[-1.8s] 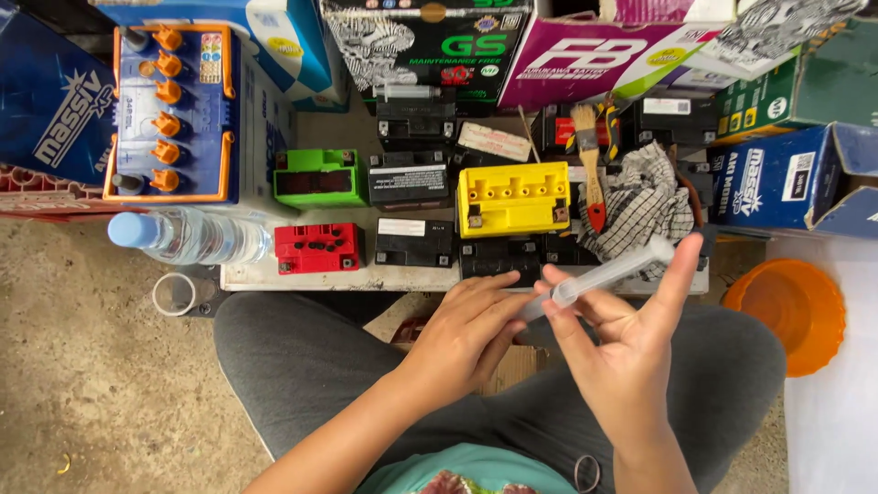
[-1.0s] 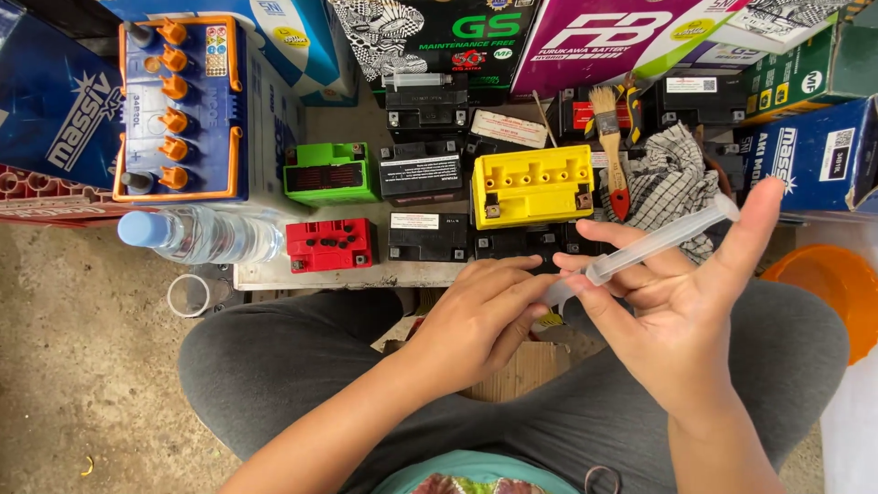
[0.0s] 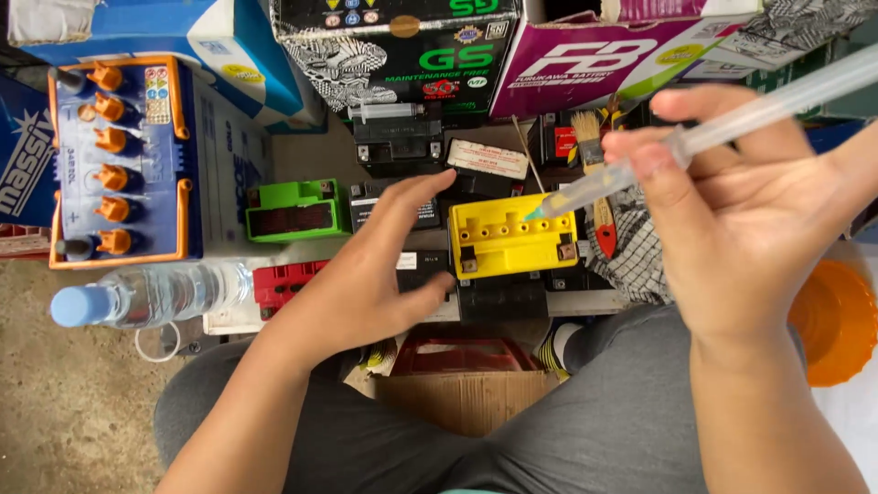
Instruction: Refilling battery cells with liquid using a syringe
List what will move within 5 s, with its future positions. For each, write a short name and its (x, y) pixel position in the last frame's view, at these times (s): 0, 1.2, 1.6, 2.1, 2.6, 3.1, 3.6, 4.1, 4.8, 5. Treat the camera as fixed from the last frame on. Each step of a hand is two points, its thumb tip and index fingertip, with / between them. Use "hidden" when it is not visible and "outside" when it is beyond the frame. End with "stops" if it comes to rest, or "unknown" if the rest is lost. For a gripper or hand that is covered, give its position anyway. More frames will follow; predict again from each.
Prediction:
large clear plastic syringe with green needle hub: (679, 148) (625, 173) (617, 190) (609, 204) (606, 211) (606, 215) (605, 211) (593, 201) (587, 193) (583, 195)
left hand: (445, 281)/(452, 178) (478, 293)/(485, 167) (489, 289)/(486, 163) stops
right hand: (654, 139)/(842, 74) (605, 183)/(736, 114) (588, 185)/(619, 178) (578, 198)/(625, 180) (579, 211)/(598, 198) (584, 227)/(583, 172) (578, 211)/(595, 179) (576, 211)/(742, 153) (567, 206)/(720, 132) (575, 208)/(722, 135)

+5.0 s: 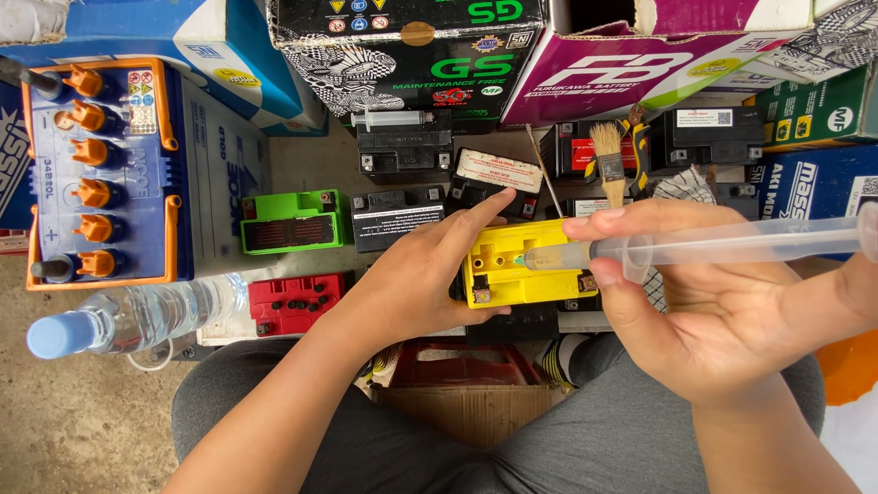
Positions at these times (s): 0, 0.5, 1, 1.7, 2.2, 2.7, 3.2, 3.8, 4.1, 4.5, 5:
right hand: (611, 252)/(850, 230) (631, 263)/(710, 230) (794, 219)/(604, 228) (603, 261)/(808, 227) (616, 249)/(794, 143) (609, 255)/(863, 245) (610, 258)/(789, 233) (607, 256)/(751, 249) (605, 257)/(742, 244) (605, 258)/(739, 252) (610, 255)/(744, 242)

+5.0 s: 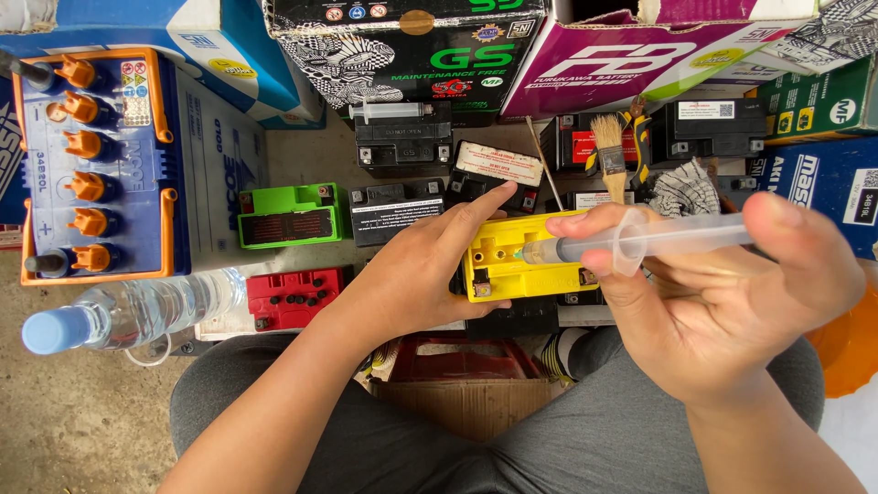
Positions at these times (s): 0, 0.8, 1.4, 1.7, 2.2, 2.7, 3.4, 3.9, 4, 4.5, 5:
large clear plastic syringe with green needle hub: (626, 243) (612, 248) (610, 251) (608, 251) (603, 252) (598, 254) (591, 255) (586, 255) (583, 254) (576, 255) (657, 252)
right hand: (614, 249)/(754, 235) (600, 260)/(722, 241) (605, 264)/(710, 235) (605, 269)/(702, 237) (603, 266)/(680, 219) (595, 268)/(657, 222) (590, 273)/(645, 228) (590, 272)/(632, 234) (587, 271)/(629, 235) (589, 268)/(622, 238) (667, 259)/(747, 218)

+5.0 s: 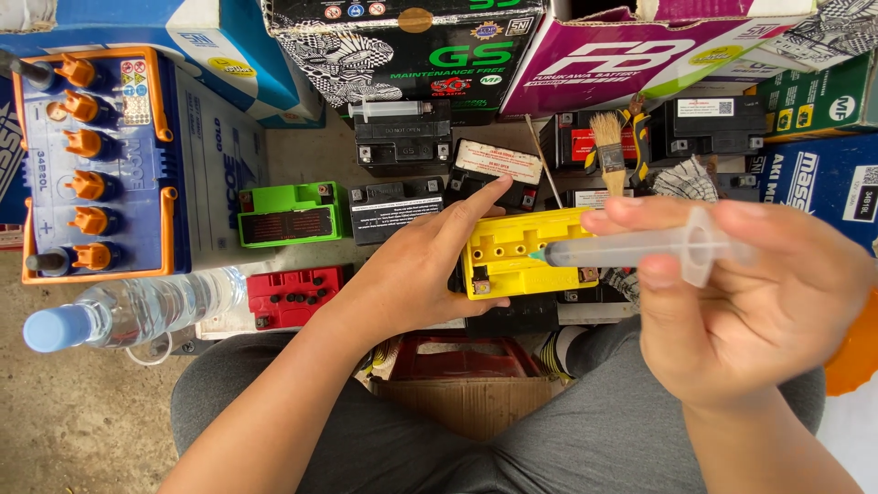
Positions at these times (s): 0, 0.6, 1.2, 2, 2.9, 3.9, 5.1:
large clear plastic syringe with green needle hub: (652, 248) (864, 371) outside (856, 367) (831, 347) (845, 340) (842, 344)
left hand: (500, 311)/(505, 181) (604, 402)/(615, 355) outside (795, 367)/(823, 364) (774, 357)/(782, 355) (805, 345)/(804, 352) (794, 350)/(793, 349)
right hand: (661, 255)/(740, 214) (853, 390)/outside outside (830, 375)/(871, 370) (819, 362)/(832, 357) (819, 350)/(825, 355) (811, 354)/(823, 340)

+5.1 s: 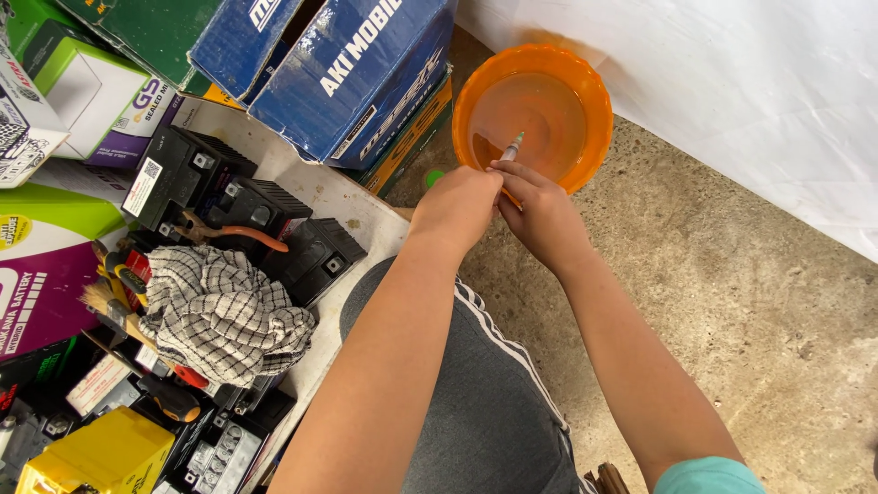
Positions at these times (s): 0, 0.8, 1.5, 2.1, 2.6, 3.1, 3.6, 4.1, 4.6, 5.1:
large clear plastic syringe with green needle hub: (506, 159) (500, 155) (502, 153) (504, 155) (504, 157) (501, 163) (496, 174) (531, 196) (453, 287) outside
left hand: (483, 206)/(485, 204) (484, 198)/(478, 210) (489, 207)/(475, 219) (488, 216)/(471, 233) (488, 218)/(471, 238) (484, 219)/(468, 241) (477, 233)/(466, 245) (521, 292)/(477, 162) (379, 331)/(343, 287) outside
right hand: (497, 194)/(486, 178) (499, 187)/(488, 171) (500, 185)/(489, 166) (500, 185)/(491, 163) (502, 184)/(495, 163) (503, 181)/(494, 162) (498, 190)/(491, 172) (518, 196)/(524, 171) (452, 298)/(433, 257) outside

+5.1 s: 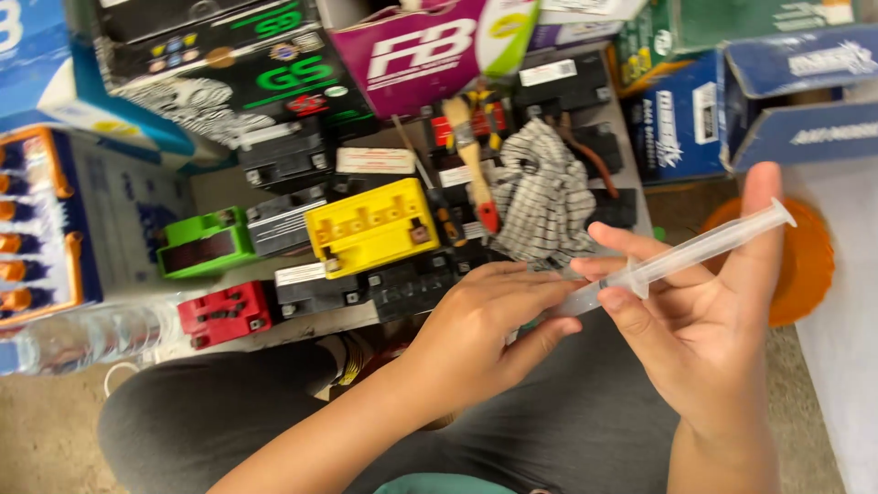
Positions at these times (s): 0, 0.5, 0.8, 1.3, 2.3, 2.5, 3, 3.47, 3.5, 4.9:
large clear plastic syringe with green needle hub: (639, 274) (474, 128) (408, 127) (421, 152) (408, 188) (408, 192) (402, 193) (410, 196) (400, 194) (365, 180)
left hand: (576, 328)/(584, 291) (333, 297)/(279, 195) (356, 285)/(314, 177) (364, 278)/(323, 183) stops
right hand: (615, 290)/(766, 180) (454, 135)/(465, 91) (426, 136)/(413, 58) (425, 163)/(425, 89) (387, 192)/(401, 193) (389, 191)/(402, 182) (387, 190)/(396, 182) (390, 202)/(404, 158) (396, 202)/(401, 148) (414, 200)/(321, 150)

